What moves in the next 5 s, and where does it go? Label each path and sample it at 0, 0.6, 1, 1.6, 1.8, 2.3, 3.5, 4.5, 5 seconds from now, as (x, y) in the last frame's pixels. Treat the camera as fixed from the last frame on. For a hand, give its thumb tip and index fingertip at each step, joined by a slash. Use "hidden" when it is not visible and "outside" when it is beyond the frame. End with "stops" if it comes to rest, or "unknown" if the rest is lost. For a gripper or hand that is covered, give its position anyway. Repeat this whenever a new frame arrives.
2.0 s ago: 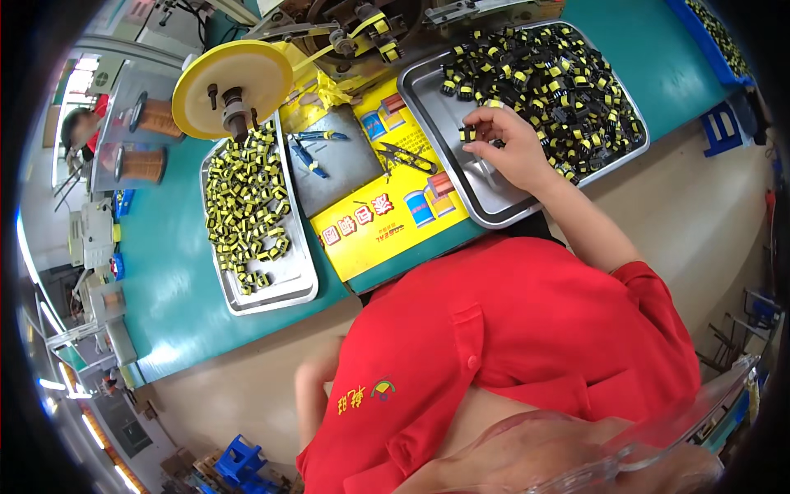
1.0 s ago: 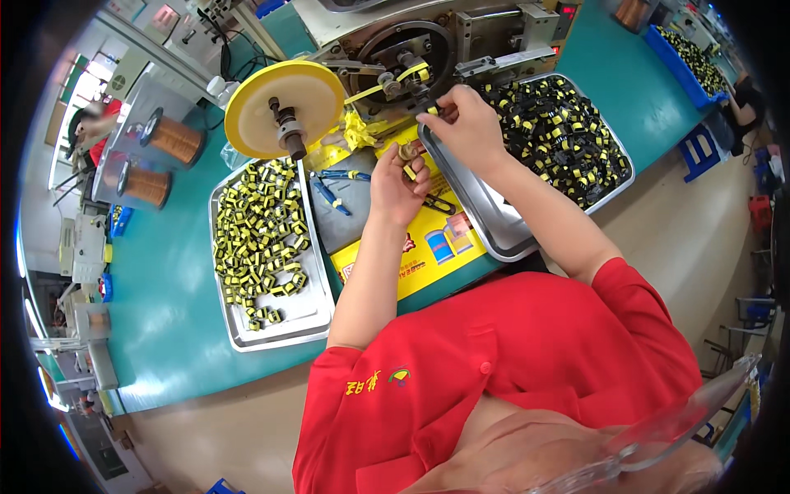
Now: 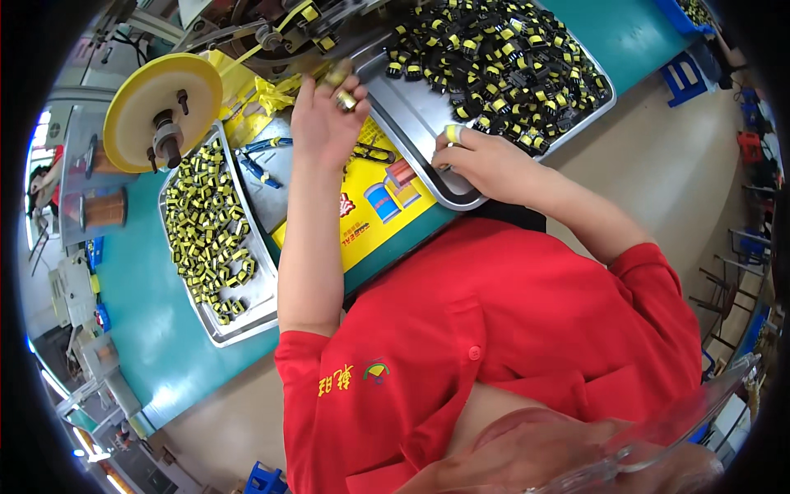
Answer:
handful of yellow-taped black transformers: (344, 98) (344, 122) (346, 120) (342, 122) (331, 118) (329, 111) (337, 121) (350, 121) (342, 126)
small black and yellow transformer: (443, 165) (416, 136) (312, 46) (304, 36) (304, 36) (309, 90) hidden hidden hidden
small black and yellow transformer: hidden hidden hidden hidden (408, 100) (426, 153) (351, 15) hidden hidden
small black and yellow transformer: hidden hidden hidden hidden hidden (399, 102) hidden (333, 41) (326, 40)
left hand: (308, 72)/(343, 71) (324, 93)/(341, 98) (332, 94)/(343, 93) (331, 101)/(344, 88) (320, 98)/(330, 82) (302, 83)/(331, 84) (319, 99)/(333, 85) (322, 102)/(342, 88) (325, 96)/(338, 90)
right hand: (457, 178)/(444, 164) (429, 149)/(418, 129) (330, 57)/(355, 36) (399, 76)/(398, 59) (420, 100)/(406, 92) (432, 155)/(419, 150) (417, 128)/(404, 112) (330, 53)/(355, 33) (374, 74)/(361, 64)

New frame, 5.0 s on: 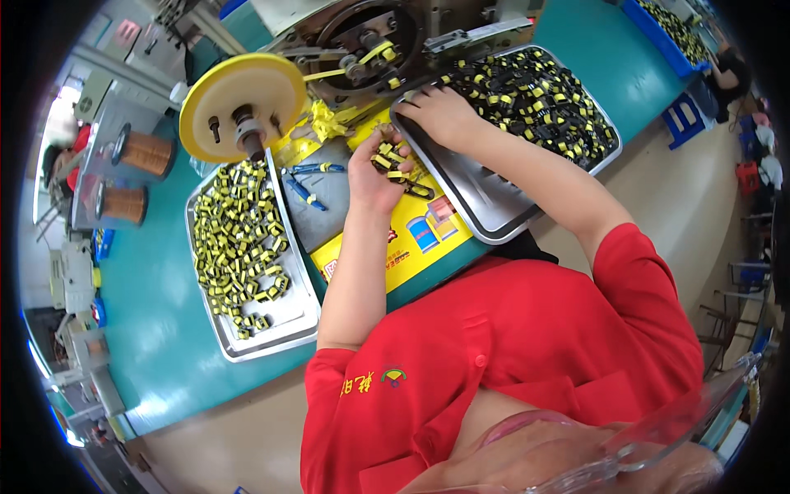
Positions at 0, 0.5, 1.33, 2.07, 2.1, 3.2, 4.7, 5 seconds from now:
handful of yellow-taped black transformers: (389, 162) (382, 163) (394, 144) (392, 154) (393, 154) (398, 130) (388, 161) (401, 112)
small black and yellow transformer: (395, 82) (395, 82) (401, 110) hidden hidden hidden hidden hidden
small black and yellow transformer: hidden hidden (468, 199) (397, 82) (397, 82) (385, 102) hidden hidden
small black and yellow transformer: hidden hidden hidden hidden hidden (460, 187) (383, 81) (384, 101)
small black and yellow transformer: hidden hidden hidden hidden hidden hidden (487, 213) (468, 201)
left hand: (376, 132)/(388, 128) (366, 135)/(380, 130) (369, 110)/(397, 106) (358, 124)/(393, 129) (359, 124)/(395, 128) (370, 96)/(400, 102) (369, 137)/(384, 124) (366, 83)/(407, 76)
right hand: (418, 118)/(407, 107) (470, 202)/(453, 182) (474, 208)/(456, 186) (390, 94)/(411, 79) (388, 92)/(411, 77) (467, 190)/(457, 179) (489, 205)/(469, 196) (476, 208)/(468, 191)

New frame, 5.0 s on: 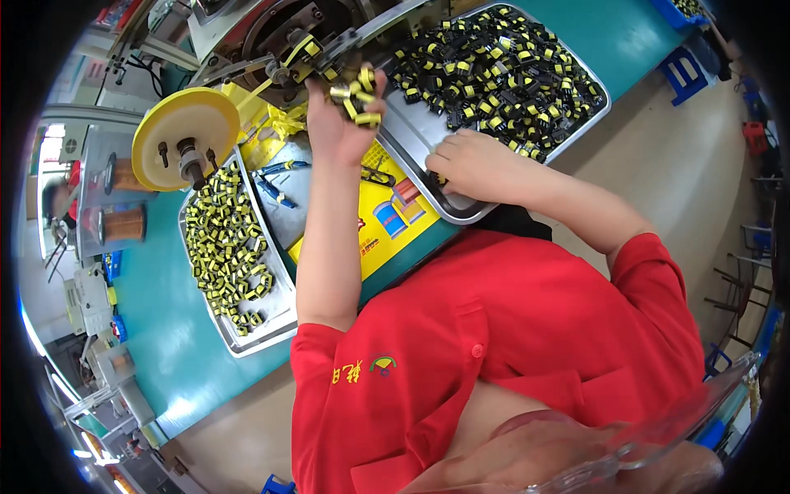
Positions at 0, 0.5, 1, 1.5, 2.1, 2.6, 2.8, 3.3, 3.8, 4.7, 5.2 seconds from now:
handful of yellow-taped black transformers: (355, 98) (355, 147) (355, 143) (369, 159) (366, 159) (368, 163) (368, 163) (368, 161) (369, 160) (360, 145) (361, 148)
small black and yellow transformer: (439, 179) (425, 176) (322, 102) (329, 127) (333, 129) (337, 132) (337, 131) (336, 128) (340, 127) (325, 97) (313, 82)
left hand: (316, 75)/(355, 59) (325, 122)/(351, 120) (327, 122)/(353, 112) (345, 124)/(359, 112) (359, 132)/(359, 112) (356, 128)/(362, 113) (354, 128)/(364, 114) (353, 125)/(366, 112) (362, 132)/(366, 114) (336, 118)/(358, 115) (340, 121)/(358, 116)
right hand: (450, 186)/(438, 169) (450, 183)/(433, 167) (358, 103)/(361, 84) (373, 128)/(366, 105) (385, 129)/(364, 106) (381, 134)/(372, 115) (380, 135)/(374, 114) (378, 132)/(373, 112) (383, 133)/(377, 112) (352, 100)/(368, 76) (335, 85)/(353, 64)

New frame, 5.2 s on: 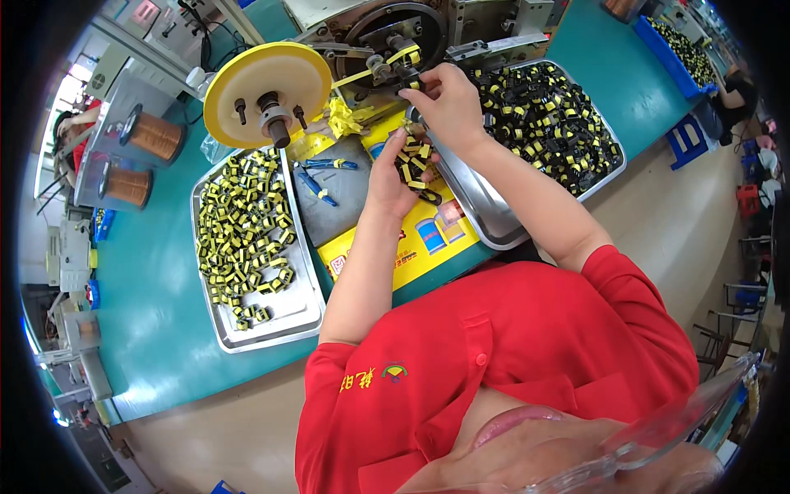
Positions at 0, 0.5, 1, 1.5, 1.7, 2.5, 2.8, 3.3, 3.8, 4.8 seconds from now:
handful of yellow-taped black transformers: (413, 161) (408, 155) (416, 129) (412, 156) (408, 157) (410, 159) (412, 161) (416, 132) (411, 157) (214, 225)
small black and yellow transformer: (413, 84) (443, 76) (443, 76) hidden hidden hidden hidden hidden hidden hidden
small black and yellow transformer: hidden (513, 175) (491, 201) (490, 212) (482, 196) (420, 78) (420, 78) (413, 107) hidden hidden
small black and yellow transformer: hidden hidden hidden hidden hidden hidden hidden (473, 192) (418, 87) (397, 81)
left hand: (401, 131)/(418, 131) (394, 130)/(406, 124) (392, 103)/(423, 97) (392, 128)/(415, 129) (389, 131)/(408, 128) (393, 133)/(411, 127) (389, 130)/(413, 129) (388, 101)/(421, 107) (384, 133)/(409, 129) (219, 222)/(213, 219)
right hand: (405, 96)/(426, 83) (518, 173)/(523, 162) (493, 207)/(489, 192) (490, 223)/(482, 208) (485, 202)/(477, 189) (421, 113)/(438, 89) (497, 183)/(493, 168) (479, 200)/(470, 187) (410, 96)/(431, 83) (514, 187)/(504, 173)

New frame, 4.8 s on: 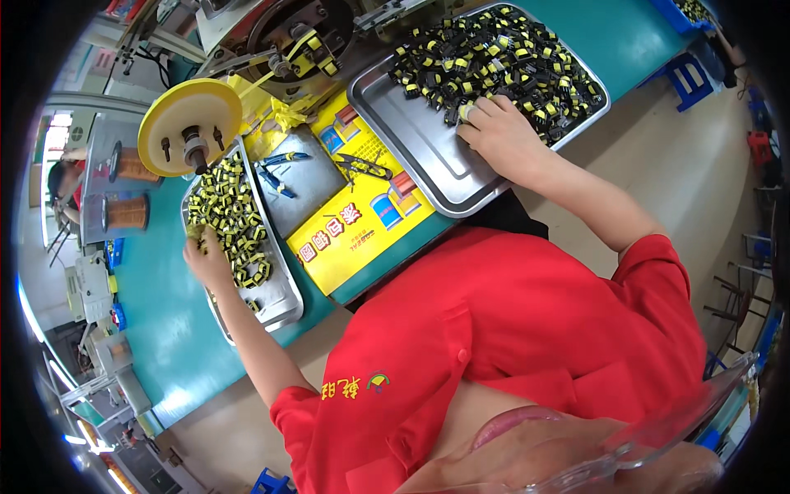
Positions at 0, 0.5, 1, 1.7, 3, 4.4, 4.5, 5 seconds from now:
small black and yellow transformer: (328, 65) (330, 64) (335, 122) (336, 124) hidden hidden hidden hidden
small black and yellow transformer: hidden (442, 179) (372, 96) (326, 72) (354, 117) hidden hidden hidden
small black and yellow transformer: hidden hidden hidden hidden (346, 63) (332, 76) hidden hidden
handful of yellow-taped black transformers: hidden hidden hidden hidden (363, 130) (341, 92) (341, 116) (348, 135)
small black and yellow transformer: hidden hidden hidden hidden hidden (465, 189) (467, 187) (397, 120)
left hand: (204, 232)/(201, 229) (312, 68)/(352, 67) (317, 111)/(351, 112) (318, 113)/(348, 120) (341, 108)/(360, 108) (319, 71)/(343, 78) (317, 90)/(340, 108) (324, 109)/(349, 125)
right hand: (476, 147)/(463, 133) (449, 184)/(443, 173) (375, 109)/(374, 89) (436, 109)/(429, 87) (337, 76)/(358, 58) (468, 201)/(446, 181) (472, 204)/(450, 188) (403, 130)/(397, 111)

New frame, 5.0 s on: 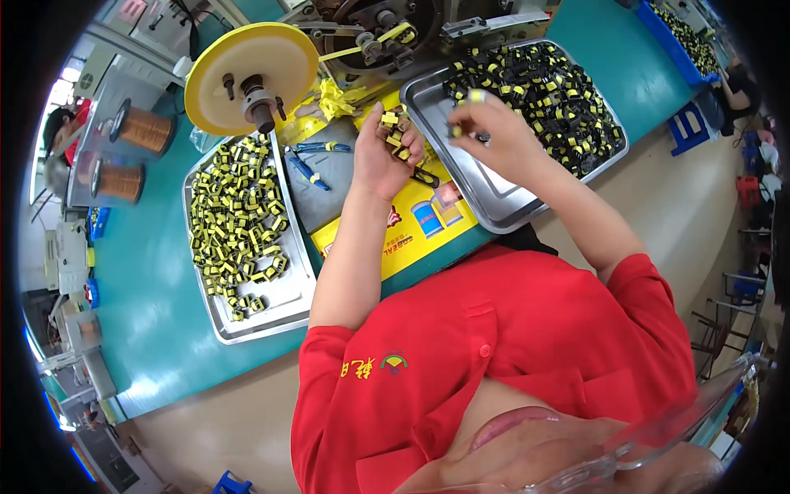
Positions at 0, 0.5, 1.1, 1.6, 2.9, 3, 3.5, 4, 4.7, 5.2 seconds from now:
handful of yellow-taped black transformers: (396, 136) (398, 134) (402, 138) (413, 119) (404, 141) (405, 123) (408, 137) (409, 140) (404, 141) (410, 119)
small black and yellow transformer: (456, 131) (411, 62) (403, 60) (403, 92) hidden hidden hidden hidden hidden hidden
small black and yellow transformer: hidden hidden (494, 157) (485, 195) (417, 57) (417, 57) (412, 118) hidden hidden hidden
small black and yellow transformer: hidden hidden hidden hidden hidden hidden (467, 156) (409, 65) (406, 58) (399, 96)
left hand: (376, 104)/(401, 127) (381, 106)/(405, 121) (386, 112)/(412, 103) (381, 87)/(416, 96) (389, 110)/(408, 111) (377, 95)/(412, 92) (386, 109)/(414, 114) (393, 108)/(418, 106) (389, 114)/(408, 107) (381, 85)/(412, 96)
right hand: (457, 141)/(455, 122) (398, 72)/(422, 58) (492, 162)/(493, 143) (487, 206)/(476, 189) (485, 162)/(480, 152) (488, 176)/(486, 166) (473, 165)/(467, 149) (397, 74)/(421, 62) (469, 167)/(464, 149) (473, 176)/(467, 156)

